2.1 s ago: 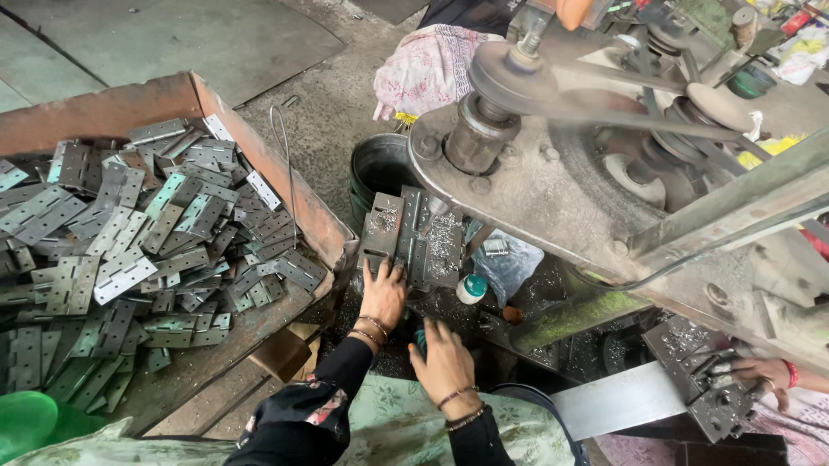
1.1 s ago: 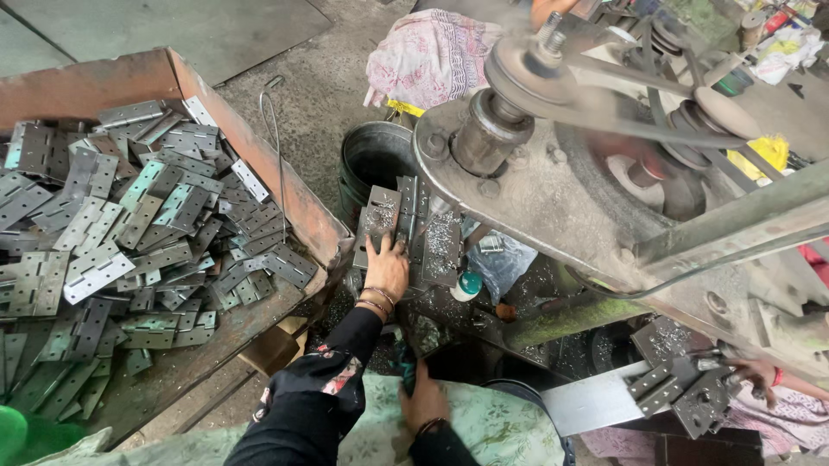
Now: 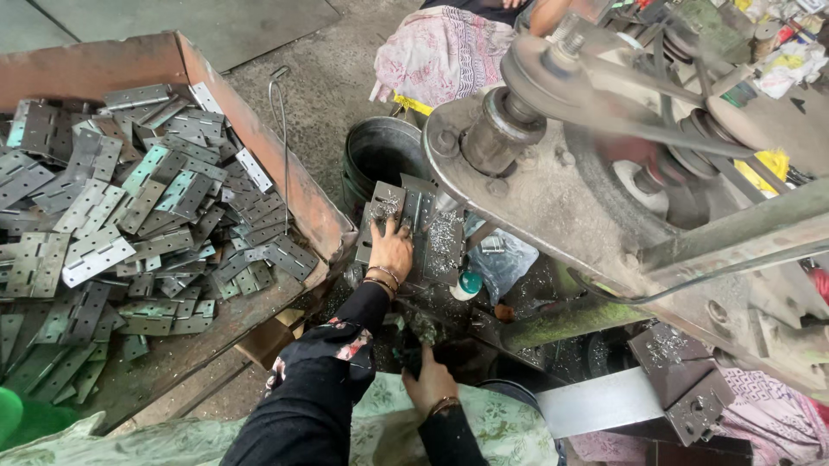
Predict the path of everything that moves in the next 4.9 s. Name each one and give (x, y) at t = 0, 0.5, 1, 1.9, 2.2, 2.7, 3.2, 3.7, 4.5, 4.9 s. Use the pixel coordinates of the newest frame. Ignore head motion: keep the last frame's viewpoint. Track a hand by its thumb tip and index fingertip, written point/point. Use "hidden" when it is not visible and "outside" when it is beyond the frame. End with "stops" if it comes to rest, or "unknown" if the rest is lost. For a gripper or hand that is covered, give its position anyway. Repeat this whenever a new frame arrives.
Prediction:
steel butt hinge: (417, 216) (418, 217) (411, 262) (415, 261) (409, 258) (417, 234) (422, 228) (420, 218) (420, 207) (422, 202)
left hand: (408, 246)/(404, 239) (405, 249)/(403, 236) (392, 303)/(395, 284) (377, 269)/(380, 241) (399, 297)/(399, 273) (408, 269)/(407, 255) (411, 261)/(411, 248) (413, 243)/(409, 234) (413, 248)/(410, 235) (277, 290)/(261, 272)
right hand: (407, 377)/(430, 348) (401, 380)/(424, 349) (410, 370)/(434, 339) (428, 287)/(432, 271) (417, 305)/(423, 283) (403, 376)/(424, 360) (404, 383)/(426, 359) (401, 378)/(421, 352) (405, 375)/(426, 351) (419, 357)/(439, 329)

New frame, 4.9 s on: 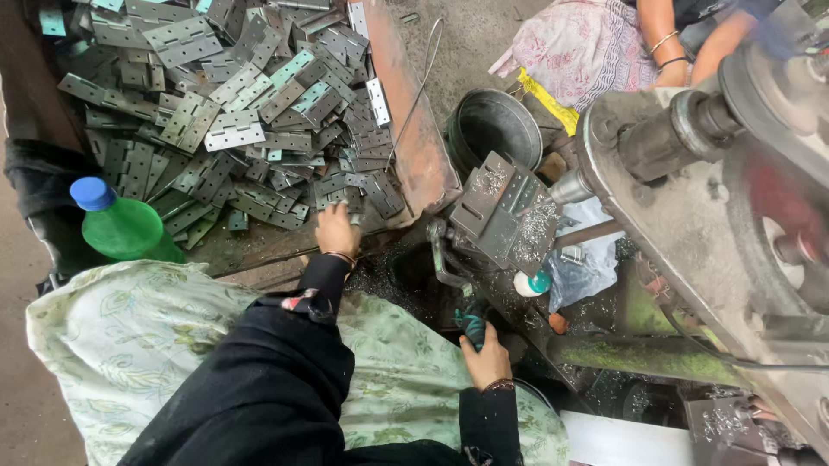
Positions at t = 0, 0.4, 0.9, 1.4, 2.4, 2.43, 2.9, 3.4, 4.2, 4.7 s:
drill press lever with green grip: (473, 329) (474, 324) (475, 332) (472, 328) (473, 332) (474, 332) (486, 329) (456, 339) (457, 343) (449, 346)
steel butt hinge: (381, 194) (381, 194) (383, 187) (339, 174) (508, 240) (510, 239) (521, 222) (529, 207) (527, 203) (520, 211)
left hand: (353, 225)/(345, 202) (366, 214)/(365, 188) (380, 195)/(367, 173) (336, 183)/(326, 163) (481, 279)/(492, 262) (481, 277)/(491, 260) (489, 260)/(502, 245) (489, 253)/(500, 241) (492, 236)/(490, 227) (492, 238)/(492, 227)
right hand: (463, 337)/(489, 319) (466, 336)/(490, 319) (466, 339)/(490, 322) (461, 342)/(485, 325) (458, 342)/(486, 324) (459, 342)/(487, 325) (472, 339)/(498, 320) (441, 348)/(469, 333) (447, 345)/(476, 329) (435, 354)/(463, 338)

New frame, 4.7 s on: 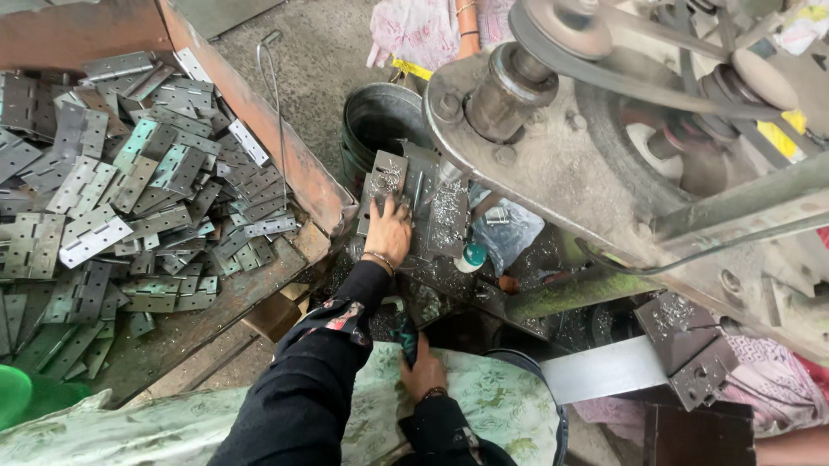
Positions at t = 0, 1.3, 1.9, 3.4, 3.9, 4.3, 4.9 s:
drill press lever with green grip: (408, 343) (427, 327) (430, 349) (409, 337) (413, 333) (414, 334) (414, 327)
steel butt hinge: (418, 192) (411, 238) (421, 254) (413, 217) (418, 208) (414, 198) (418, 185)
left hand: (407, 226)/(405, 214) (403, 288)/(402, 273) (398, 261)/(399, 250) (408, 250)/(402, 240) (413, 247)/(407, 239) (410, 236)/(406, 229) (409, 220)/(406, 212)
right hand: (399, 355)/(421, 329) (420, 340)/(436, 317) (441, 285)/(449, 272) (406, 351)/(426, 324) (403, 357)/(422, 327) (408, 348)/(429, 319) (411, 345)/(431, 317)

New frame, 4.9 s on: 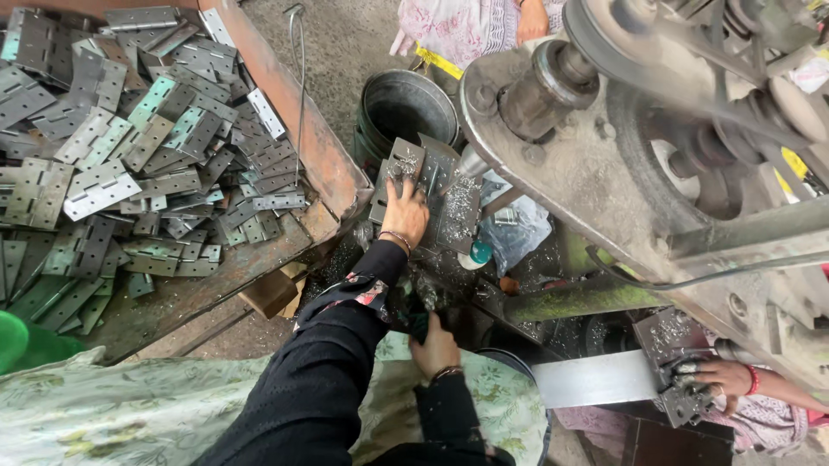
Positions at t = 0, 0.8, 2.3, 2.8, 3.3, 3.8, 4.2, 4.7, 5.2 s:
steel butt hinge: hidden hidden (165, 213) (287, 224) (420, 232) (426, 216) (433, 187) stops
left hand: (421, 215)/(419, 207) (430, 209)/(427, 198) (248, 221)/(225, 220) (295, 249)/(267, 238) (406, 251)/(388, 236) (419, 250)/(413, 240) (419, 236)/(420, 222) (419, 221)/(420, 208) (419, 228)/(416, 214)

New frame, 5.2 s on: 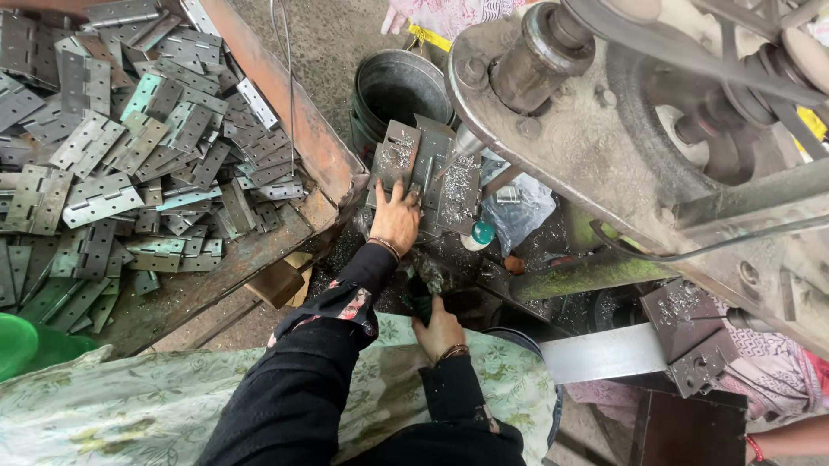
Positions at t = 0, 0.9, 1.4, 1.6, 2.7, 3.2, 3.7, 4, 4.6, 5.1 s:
drill press lever with green grip: (421, 307) (410, 314) (416, 306) (412, 306) (418, 315) (427, 326) (423, 317) (421, 311) (417, 316) (412, 319)
steel butt hinge: (429, 175) (431, 162) (431, 158) (437, 146) (417, 221) (435, 235) (421, 208) (423, 196) (427, 186) (432, 177)
left hand: (417, 214)/(414, 200) (422, 205)/(414, 196) (419, 199)/(415, 188) (426, 184)/(422, 173) (399, 261)/(405, 243) (409, 225)/(416, 215) (419, 248)/(414, 220) (417, 231)/(409, 220) (418, 219)/(413, 208) (424, 207)/(419, 196)
right hand: (414, 321)/(437, 296) (405, 323)/(427, 300) (411, 320)/(433, 298) (407, 317)/(430, 294) (409, 329)/(432, 304) (451, 250)/(456, 236) (425, 257)/(426, 223) (416, 314)/(436, 286) (411, 332)/(432, 311) (407, 333)/(430, 309)

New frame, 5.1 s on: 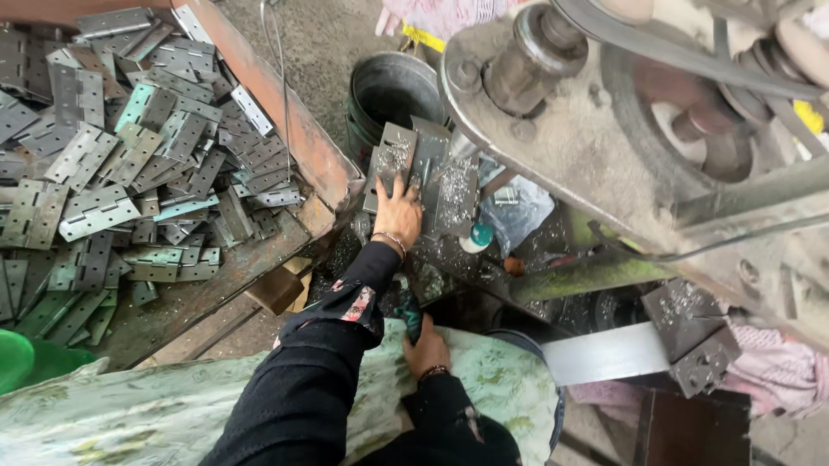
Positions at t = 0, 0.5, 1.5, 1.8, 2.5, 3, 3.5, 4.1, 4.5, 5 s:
drill press lever with green grip: (411, 320) (409, 321) (429, 308) (427, 303) (422, 308) (423, 309) (420, 307) (415, 313) (415, 318) (419, 321)
steel butt hinge: (427, 177) (430, 164) (422, 160) (429, 159) (429, 159) (429, 159) (429, 159) hidden hidden hidden
steel butt hinge: (233, 215) (233, 215) (233, 215) (228, 212) (244, 218) (416, 218) (419, 205) (428, 170) (432, 161) (432, 162)
left hand: (420, 208)/(415, 197) (419, 205)/(415, 192) (399, 213)/(406, 191) (268, 220)/(249, 205) (247, 226)/(211, 214) (408, 227)/(389, 206) (410, 236)/(408, 225) (416, 220)/(411, 213) (418, 212)/(415, 202) (417, 211)/(409, 205)
right hand: (405, 334)/(428, 309) (399, 332)/(422, 308) (421, 322)/(444, 297) (421, 317)/(440, 290) (417, 324)/(438, 295) (417, 327)/(440, 297) (414, 324)/(438, 296) (409, 331)/(431, 305) (410, 328)/(432, 305) (411, 338)/(433, 311)

